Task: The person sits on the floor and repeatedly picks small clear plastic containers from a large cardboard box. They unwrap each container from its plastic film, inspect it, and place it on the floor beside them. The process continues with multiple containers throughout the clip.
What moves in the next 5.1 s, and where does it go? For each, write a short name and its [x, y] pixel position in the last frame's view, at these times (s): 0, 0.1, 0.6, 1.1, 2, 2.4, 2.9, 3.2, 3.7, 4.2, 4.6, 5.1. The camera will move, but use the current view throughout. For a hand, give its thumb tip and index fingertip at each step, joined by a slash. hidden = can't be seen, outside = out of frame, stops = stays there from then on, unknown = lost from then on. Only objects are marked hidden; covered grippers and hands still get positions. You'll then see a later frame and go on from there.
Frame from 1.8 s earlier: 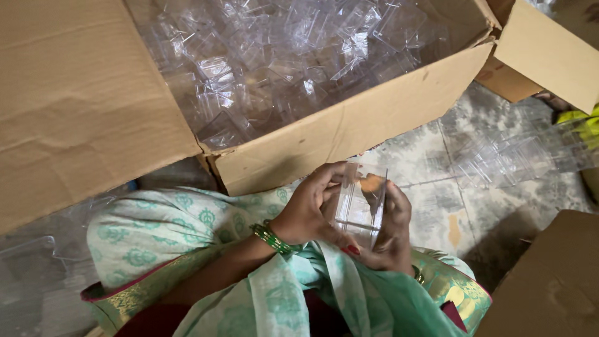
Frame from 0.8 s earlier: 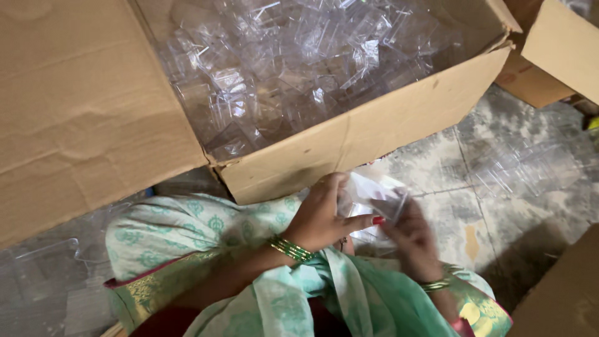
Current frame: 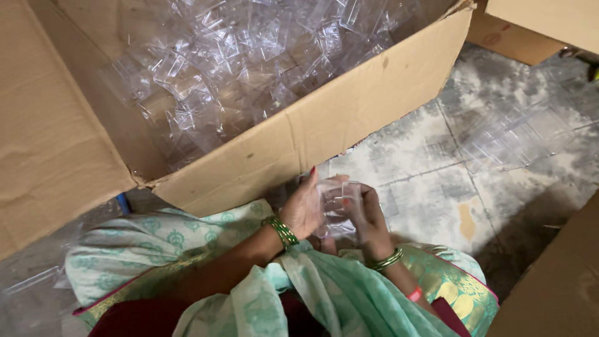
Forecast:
clear plastic container with lid: [339, 208] [336, 213] [325, 205] [335, 196] [337, 202] [329, 204] [342, 197] [346, 193] [412, 186] [461, 181] [460, 200] [460, 200]
left hand: [311, 172]/[346, 182] [315, 173]/[348, 189] [305, 171]/[326, 178] [303, 180]/[318, 156] [321, 188]/[327, 160] [326, 207]/[319, 162] [337, 198]/[334, 165] [348, 206]/[334, 173] [304, 49]/[279, 16] [246, 68]/[229, 30] [245, 57]/[235, 36] [332, 201]/[330, 198]
right hand: [352, 201]/[351, 183] [346, 202]/[360, 179] [321, 239]/[334, 192] [320, 221]/[360, 164] [317, 238]/[361, 168] [322, 243]/[354, 172] [331, 223]/[367, 165] [334, 219]/[377, 166] [434, 176]/[485, 179] [430, 154]/[489, 142] [365, 180]/[389, 145] [353, 218]/[370, 180]

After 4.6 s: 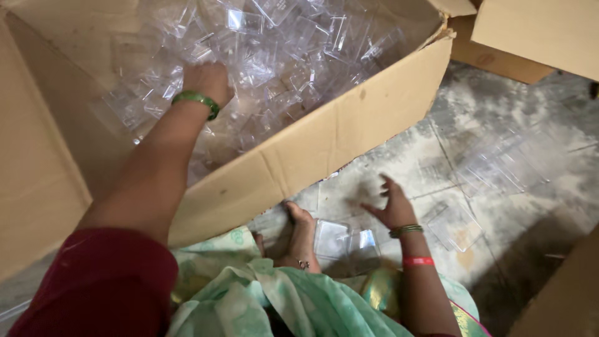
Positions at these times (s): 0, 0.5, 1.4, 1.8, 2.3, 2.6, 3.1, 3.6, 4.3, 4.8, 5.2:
clear plastic container: hidden [291, 243] [288, 221] [289, 224] [307, 221] [316, 225] [324, 223] [328, 232] [330, 236] [332, 236] [334, 240]
clear plastic lid: [365, 243] [365, 243] [373, 220] [388, 213] [335, 236] [345, 244] [349, 233] [355, 243] [358, 247] [361, 247] [362, 250]
left hand: [235, 88]/[226, 69] [315, 233]/[315, 227] [299, 236]/[285, 213] [311, 232]/[293, 202] [306, 223]/[312, 188] [312, 227]/[315, 190] [331, 242]/[323, 195] [329, 275]/[326, 205] [331, 275]/[330, 209] [334, 279]/[329, 207] [337, 282]/[337, 214]
right hand: [358, 205]/[382, 169] [346, 243]/[364, 204] [362, 212]/[390, 204] [376, 206]/[392, 186] [323, 256]/[342, 203] [323, 256]/[342, 208] [327, 256]/[338, 206] [331, 275]/[342, 210] [333, 279]/[350, 204] [334, 280]/[350, 206] [335, 283]/[351, 207]

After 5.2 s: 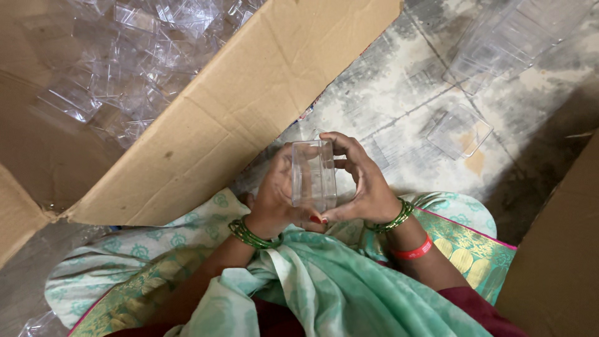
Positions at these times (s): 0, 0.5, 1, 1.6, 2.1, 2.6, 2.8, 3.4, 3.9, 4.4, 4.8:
clear plastic container: [311, 175] [307, 174] [308, 174] [309, 176] [308, 164] [305, 157] [294, 158] [299, 176] [300, 175] [356, 161] [405, 149]
clear plastic lid: [328, 174] [325, 175] [325, 173] [325, 175] [321, 163] [320, 159] [313, 151] [315, 176] [314, 174] [367, 160] [412, 148]
left hand: [321, 217]/[310, 148] [314, 212]/[307, 146] [317, 215]/[303, 147] [323, 222]/[302, 144] [313, 182]/[302, 152] [285, 167]/[295, 148] [304, 183]/[291, 156] [304, 184]/[289, 133] [305, 180]/[290, 140] [128, 104]/[106, 72] [157, 94]/[117, 71]
right hand: [322, 219]/[324, 136] [321, 218]/[322, 138] [319, 216]/[323, 136] [319, 216]/[323, 137] [311, 195]/[326, 133] [338, 159]/[328, 136] [335, 163]/[334, 131] [300, 210]/[315, 144] [303, 214]/[310, 144] [441, 131]/[493, 81] [431, 143]/[486, 84]

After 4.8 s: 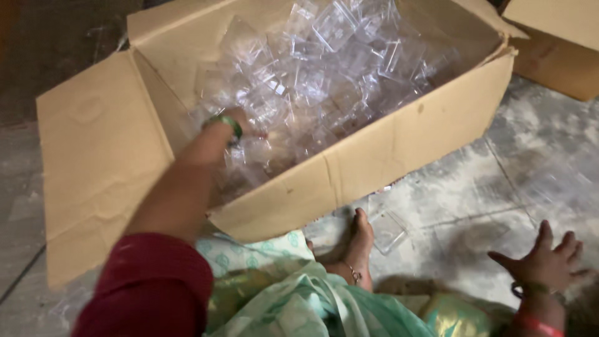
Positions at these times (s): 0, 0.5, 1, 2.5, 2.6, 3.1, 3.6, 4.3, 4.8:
clear plastic container: [468, 251] [534, 258] stops
clear plastic lid: [475, 253] [536, 257] stops
clear plastic container: hidden hidden [268, 117] [345, 258] [345, 259] [345, 250] [343, 246] [327, 242] [337, 244]
clear plastic film: hidden hidden [262, 121] [341, 264] [341, 265] [347, 258] [356, 259] [334, 267] [346, 257]
left hand: [275, 141]/[249, 116] [278, 158]/[262, 129] [248, 93]/[245, 81] [328, 228]/[337, 229] [332, 228]/[342, 232] [333, 230]/[332, 216] [346, 252]/[325, 211] [319, 226]/[306, 200] [330, 266]/[321, 207]
right hand: [486, 253]/[550, 217] [375, 253]/[380, 210] [388, 239]/[408, 202] [376, 280]/[365, 266] [372, 279]/[363, 264] [381, 271]/[368, 219] [381, 271]/[361, 225] [341, 297]/[346, 241] [331, 257]/[343, 216]

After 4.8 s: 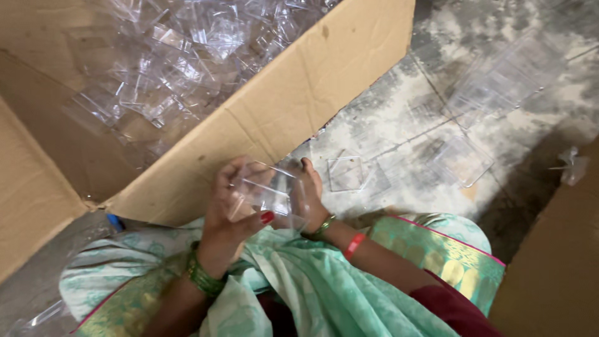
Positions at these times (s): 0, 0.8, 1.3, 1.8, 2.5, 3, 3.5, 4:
clear plastic container: [270, 195] [255, 200] [281, 191] [282, 190] [288, 171] [288, 174] [296, 177] [292, 187]
clear plastic lid: [350, 172] [347, 162] [294, 184] [314, 183] [306, 179] [304, 178] [313, 181] [308, 189]
left hand: [265, 218]/[245, 162] [213, 177]/[271, 164] [249, 174]/[286, 173] [244, 169]/[296, 164] [277, 181]/[285, 149] [278, 188]/[279, 152] [282, 194]/[278, 155] [259, 179]/[275, 160]
right hand: [279, 210]/[284, 166] [355, 153]/[363, 142] [304, 181]/[305, 158] [318, 188]/[312, 149] [312, 210]/[319, 151] [308, 215]/[313, 153] [305, 217]/[309, 154] [291, 230]/[301, 157]

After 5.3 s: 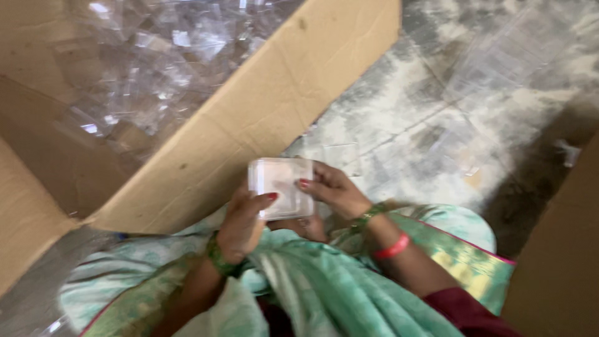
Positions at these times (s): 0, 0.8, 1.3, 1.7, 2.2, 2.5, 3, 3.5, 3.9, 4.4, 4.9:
clear plastic container: [280, 188] [476, 142] stops
clear plastic lid: [284, 187] [479, 140] stops
clear plastic container: hidden [277, 187] [264, 183] [281, 189] [279, 180] [197, 190] [286, 180] [301, 186] [293, 189] [164, 260] [63, 315]
clear plastic lid: [341, 159] [341, 159] [344, 160] [299, 175] [298, 183] [348, 173] hidden hidden hidden hidden hidden
left hand: [272, 196]/[279, 169] [265, 186]/[256, 173] [286, 199]/[279, 194] [261, 176]/[269, 183] [260, 184]/[265, 192] [194, 173]/[211, 182] [258, 196]/[268, 193] [269, 194]/[279, 182] [264, 189]/[276, 181] outside [72, 313]/[52, 318]
right hand: [301, 184]/[291, 165] [524, 126]/[527, 131] [328, 183]/[341, 140] [299, 216]/[321, 140] [288, 214]/[306, 152] [342, 199]/[355, 136] [279, 192]/[279, 169] [334, 155]/[306, 157] [324, 166]/[290, 165] [298, 188]/[309, 161] [294, 190]/[288, 180]

